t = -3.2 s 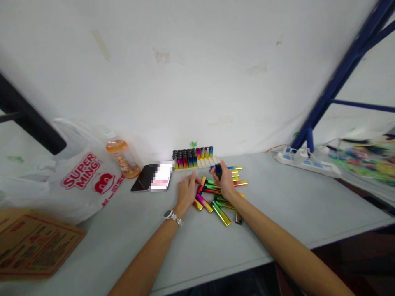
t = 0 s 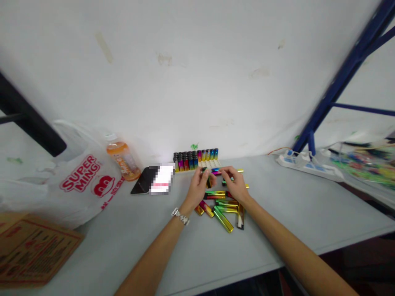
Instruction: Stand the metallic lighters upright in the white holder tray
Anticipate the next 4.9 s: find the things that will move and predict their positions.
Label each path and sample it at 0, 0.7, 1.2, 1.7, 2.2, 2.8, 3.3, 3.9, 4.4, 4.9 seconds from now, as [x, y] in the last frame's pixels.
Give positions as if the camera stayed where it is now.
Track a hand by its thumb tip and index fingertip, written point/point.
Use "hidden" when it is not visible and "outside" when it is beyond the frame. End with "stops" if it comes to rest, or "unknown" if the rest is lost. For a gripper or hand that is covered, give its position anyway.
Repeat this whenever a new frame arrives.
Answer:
green-gold metallic lighter: [207, 177] [204, 182] [203, 182] [204, 183] [203, 184] [202, 157] [198, 158] stops
left hand: [210, 171]/[211, 173] [202, 173]/[207, 188] [200, 171]/[208, 189] [202, 175]/[206, 188] [198, 171]/[207, 186] [198, 181]/[198, 183] [203, 188]/[200, 187] [202, 185]/[200, 186] [206, 175]/[204, 179] [197, 169]/[202, 176]
right hand: [222, 171]/[219, 173] [213, 172]/[210, 180] [212, 173]/[209, 181] [211, 174]/[209, 181] [205, 181]/[204, 177] [207, 159]/[205, 156] [201, 157]/[197, 154] [201, 158]/[197, 153] [213, 161]/[211, 159] [216, 168]/[214, 169]

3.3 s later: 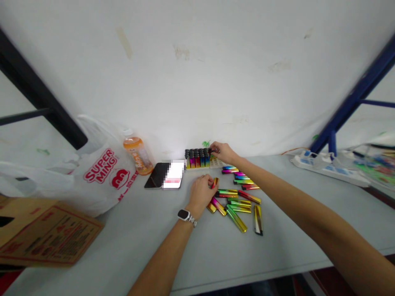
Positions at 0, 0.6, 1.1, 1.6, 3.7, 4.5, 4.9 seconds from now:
left hand: [216, 185]/[213, 184] [215, 183]/[213, 183] [221, 173]/[218, 176] [214, 166]/[217, 173] [217, 171]/[223, 191] [214, 171]/[222, 190] [209, 171]/[223, 187]
right hand: [213, 154]/[210, 151] [214, 155]/[209, 150] [227, 158]/[224, 156] [231, 166]/[228, 167] [227, 171]/[225, 173] [228, 179]/[222, 173] [220, 183]/[220, 181]

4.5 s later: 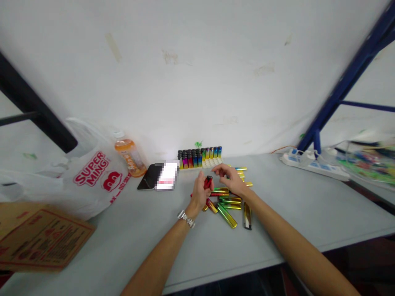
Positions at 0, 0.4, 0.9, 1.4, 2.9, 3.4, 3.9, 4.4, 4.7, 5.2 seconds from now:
red-gold metallic lighter: [207, 183] [207, 185] [204, 155] stops
green-gold metallic lighter: [220, 190] [220, 190] [220, 190] [220, 190] [216, 187] [212, 171] [202, 171] [205, 179] stops
left hand: [203, 170]/[212, 189] [198, 171]/[213, 186] [192, 171]/[201, 176] [193, 171]/[202, 177] [203, 173]/[210, 180] [206, 171]/[206, 172] [206, 169]/[207, 172] [213, 174]/[210, 187] stops
right hand: [218, 177]/[212, 173] [209, 181]/[209, 180] [207, 154]/[206, 152] [204, 155]/[200, 152] [222, 189]/[219, 186] [211, 175]/[213, 178] [217, 173]/[216, 175] [216, 172]/[217, 181] stops

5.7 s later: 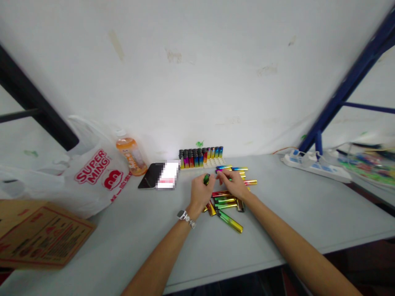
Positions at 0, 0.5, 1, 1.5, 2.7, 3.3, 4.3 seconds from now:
green-gold metallic lighter: [207, 178] [207, 179] [209, 180] [209, 182] [204, 159] stops
left hand: [214, 174]/[211, 186] [214, 175]/[212, 186] [203, 172]/[210, 190] unknown
right hand: [218, 172]/[218, 183] [218, 173]/[221, 184] [214, 182]/[210, 175] [209, 183]/[213, 180] [206, 159]/[205, 152] [207, 177]/[210, 162] [208, 161]/[205, 162]

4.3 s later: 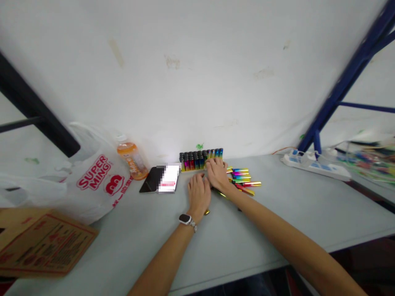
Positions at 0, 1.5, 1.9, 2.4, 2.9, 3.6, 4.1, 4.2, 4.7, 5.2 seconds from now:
red-gold metallic lighter: hidden [203, 174] [210, 181] [212, 182] [210, 181] [212, 182] [211, 183] [212, 183] [217, 169] [211, 158]
left hand: [205, 178]/[206, 176] [209, 171]/[210, 175] [208, 171]/[214, 188] [209, 173]/[214, 187] [205, 170]/[214, 187] [210, 176]/[213, 188] [205, 171]/[214, 187] [204, 171]/[213, 186] [194, 170]/[208, 173] [190, 170]/[202, 174]
right hand: [209, 164]/[206, 164] [218, 175]/[221, 184] [217, 177]/[219, 188] [218, 176]/[219, 187] [217, 176]/[218, 187] [217, 176]/[219, 188] [217, 182]/[215, 178] [215, 183]/[213, 176] [218, 166]/[219, 164] [211, 155]/[210, 153]

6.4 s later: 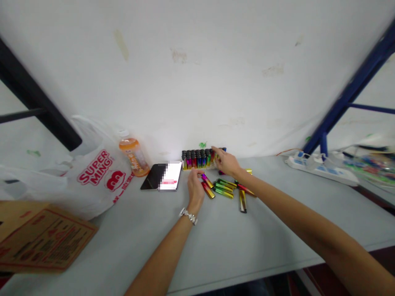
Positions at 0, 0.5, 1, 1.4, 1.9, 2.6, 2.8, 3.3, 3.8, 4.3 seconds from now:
magenta-gold metallic lighter: [207, 180] [206, 180] [212, 172] [213, 176] [216, 181] [216, 181] [214, 181] [216, 181] [217, 182] [219, 178]
left hand: [191, 169]/[203, 174] [186, 171]/[192, 174] [204, 168]/[207, 171] [215, 170]/[215, 173] [214, 169]/[219, 189] [213, 170]/[218, 187] [207, 169]/[218, 188] [213, 172]/[216, 188] [214, 172]/[217, 188] [212, 172]/[220, 180]
right hand: [217, 158]/[212, 148] [205, 180]/[210, 180] [211, 172]/[214, 176] [221, 176]/[221, 177] [229, 170]/[224, 182] [228, 171]/[223, 183] [228, 171]/[223, 183] [227, 171]/[222, 184] [222, 181]/[219, 177] [222, 173]/[221, 171]

